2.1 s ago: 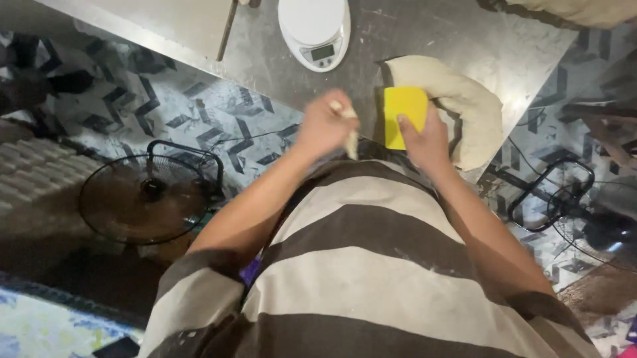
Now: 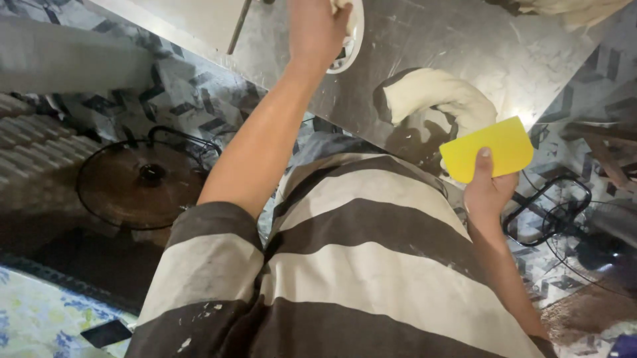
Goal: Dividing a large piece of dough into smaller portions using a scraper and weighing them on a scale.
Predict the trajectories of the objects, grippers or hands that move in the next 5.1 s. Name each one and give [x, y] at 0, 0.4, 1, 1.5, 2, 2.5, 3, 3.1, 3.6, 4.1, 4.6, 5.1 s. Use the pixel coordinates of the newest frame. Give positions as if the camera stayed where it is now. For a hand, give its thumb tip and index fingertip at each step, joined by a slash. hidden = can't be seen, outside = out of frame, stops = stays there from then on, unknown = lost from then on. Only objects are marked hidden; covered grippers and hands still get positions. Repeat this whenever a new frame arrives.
yellow plastic dough scraper: [487, 149] [438, 110] [397, 74] [438, 130] [442, 123] [404, 104] [424, 119] [424, 119] [383, 90] [437, 138] stops
long thick strip of dough: [448, 92] [462, 105] [462, 105] [462, 105] [470, 110] [476, 111] stops
small dough portion: hidden hidden [387, 118] [339, 21] [337, 14] [337, 14] [385, 51] [386, 92] [369, 91] [325, 5] [325, 5] [316, 4]
left hand: [349, 8]/[339, 3] [382, 12]/[368, 14] [391, 126]/[389, 112] [328, 3]/outside [406, 104]/[400, 91] [379, 106]/[381, 94] [389, 58]/[372, 34] [390, 90]/[376, 70] [374, 95]/[364, 77] [378, 62]/[366, 43] [319, 29]/[318, 5] outside
right hand: [486, 152]/[483, 147] [437, 121]/[452, 105] [397, 89]/[414, 77] [435, 131]/[446, 119] [438, 123]/[449, 111] [400, 111]/[418, 100] [419, 125]/[433, 114] [420, 123]/[434, 113] [387, 115]/[397, 101] [436, 139]/[450, 128] stops

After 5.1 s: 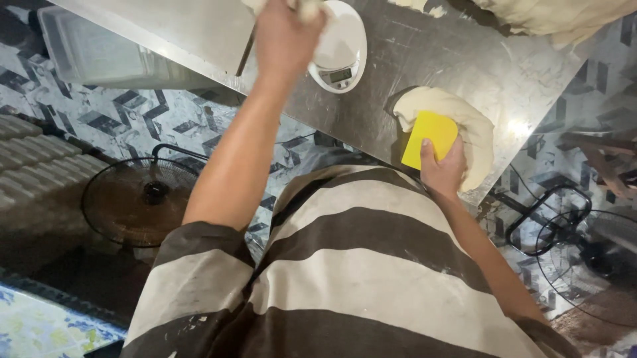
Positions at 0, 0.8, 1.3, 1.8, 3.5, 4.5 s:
yellow plastic dough scraper: [429, 139] [416, 49] [435, 111] [475, 153] [467, 152] [368, 100]
long thick strip of dough: [462, 112] [462, 112] [462, 112] [458, 109] [435, 110] hidden
small dough portion: hidden hidden [367, 71] [324, 27] hidden hidden
left hand: [316, 6]/outside [402, 100]/[395, 84] [364, 76]/[351, 60] [342, 32]/outside unknown
right hand: [427, 140]/[443, 128] [413, 73]/[430, 58] [430, 128]/[442, 113] [490, 155]/[486, 145] [474, 159]/[473, 144] [369, 97]/[351, 77]

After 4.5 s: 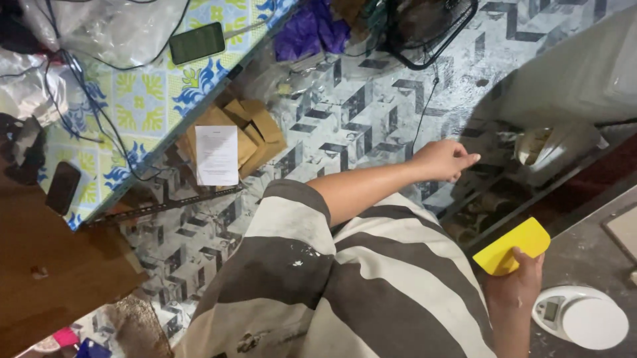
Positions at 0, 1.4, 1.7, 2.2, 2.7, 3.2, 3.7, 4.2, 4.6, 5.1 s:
yellow plastic dough scraper: [512, 247] [535, 292] [538, 265] [488, 275] [489, 335] outside [483, 326] [513, 240] [495, 241] [513, 301]
long thick strip of dough: hidden outside outside outside [549, 326] outside [530, 308] [527, 314] stops
small dough portion: hidden hidden hidden [625, 240] outside outside outside outside outside hidden
left hand: [480, 158]/[466, 167] [532, 277]/[543, 269] [517, 265]/[529, 262] [591, 231]/[606, 219] unknown
right hand: [518, 251]/[533, 227] [522, 292]/[542, 301] [516, 269]/[533, 276] [483, 277]/[495, 275] [493, 342]/[498, 336] outside [480, 325]/[486, 328] [494, 248]/[516, 252] [490, 246]/[508, 252] [504, 301]/[516, 308]

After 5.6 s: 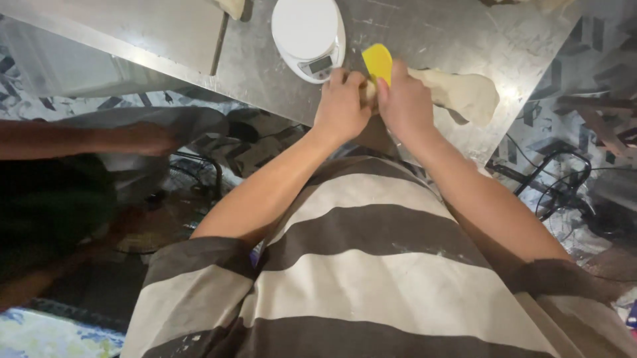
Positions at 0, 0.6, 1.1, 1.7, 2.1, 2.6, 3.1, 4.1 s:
yellow plastic dough scraper: [377, 63] [500, 87] [450, 94] [456, 114] [381, 104] [366, 93] [439, 108] [425, 89]
long thick strip of dough: [453, 91] [435, 81] [406, 84] [439, 73] stops
small dough portion: [368, 94] [316, 14] [297, 17] [324, 25] [351, 97] [326, 63] [312, 21] hidden
left hand: [370, 105]/[364, 85] [309, 10]/outside [393, 105]/[397, 67] [335, 30]/[316, 1] [359, 105]/[351, 88] [332, 68]/[320, 46] [370, 118]/[370, 98] outside
right hand: [381, 84]/[394, 75] [493, 93]/[501, 82] [455, 103]/[451, 86] [459, 118]/[460, 114] [381, 115]/[392, 94] [370, 107]/[379, 90] [438, 109]/[452, 93] [422, 95]/[437, 81]

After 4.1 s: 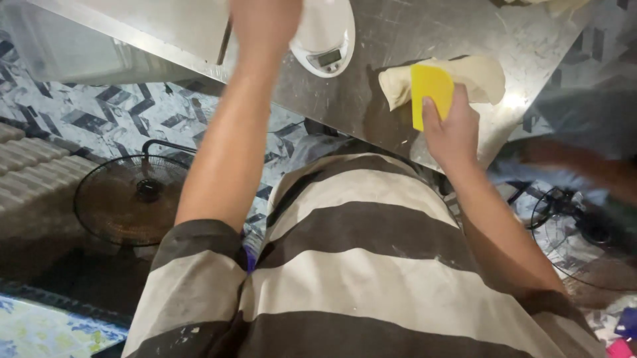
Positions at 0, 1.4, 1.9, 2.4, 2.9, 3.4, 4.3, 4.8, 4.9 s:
yellow plastic dough scraper: [431, 94] [468, 75] [474, 81] [518, 106] [416, 122] [423, 105] [437, 95] [478, 85] [451, 63]
long thick strip of dough: [453, 77] [423, 79] [425, 75] [425, 75] [425, 75] [425, 75] [425, 75] [425, 75] [406, 71]
small dough portion: hidden hidden hidden hidden hidden hidden [323, 48] [309, 13] [309, 13]
left hand: outside [345, 73]/[334, 51] [397, 108]/[380, 66] [365, 124]/[371, 110] [353, 86]/[337, 47] unknown
right hand: [428, 100]/[443, 86] [478, 68]/[477, 57] [478, 86]/[469, 73] [523, 105]/[523, 95] [415, 124]/[422, 105] [419, 111]/[434, 97] [440, 87]/[451, 76] [487, 77]/[479, 69] [468, 59]/[456, 53]

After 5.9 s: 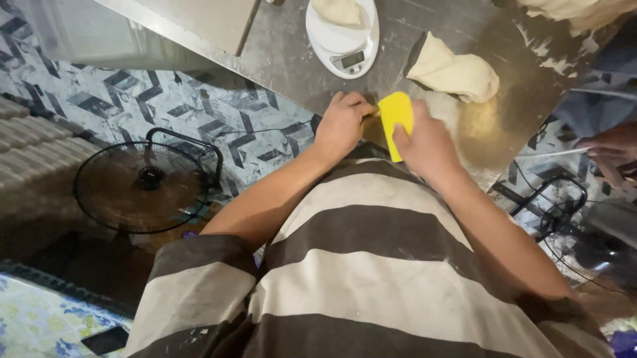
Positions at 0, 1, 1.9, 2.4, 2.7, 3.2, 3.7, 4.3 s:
yellow plastic dough scraper: [396, 122] [467, 88] [470, 56] [470, 118] [458, 120] [444, 113] [465, 109] [456, 74]
long thick strip of dough: [453, 72] [453, 72] [453, 72] [453, 72] [453, 72] [453, 72] [453, 72] [493, 20]
tiny dough scrap: [374, 110] [388, 106] [388, 106] [399, 126] [400, 106] [391, 92] [391, 92] hidden
right hand: [397, 125]/[412, 109] [465, 91]/[483, 77] [467, 64]/[488, 47] [470, 119]/[481, 110] [461, 120]/[472, 113] [442, 113]/[452, 103] [465, 110]/[475, 106] [455, 88]/[471, 76]

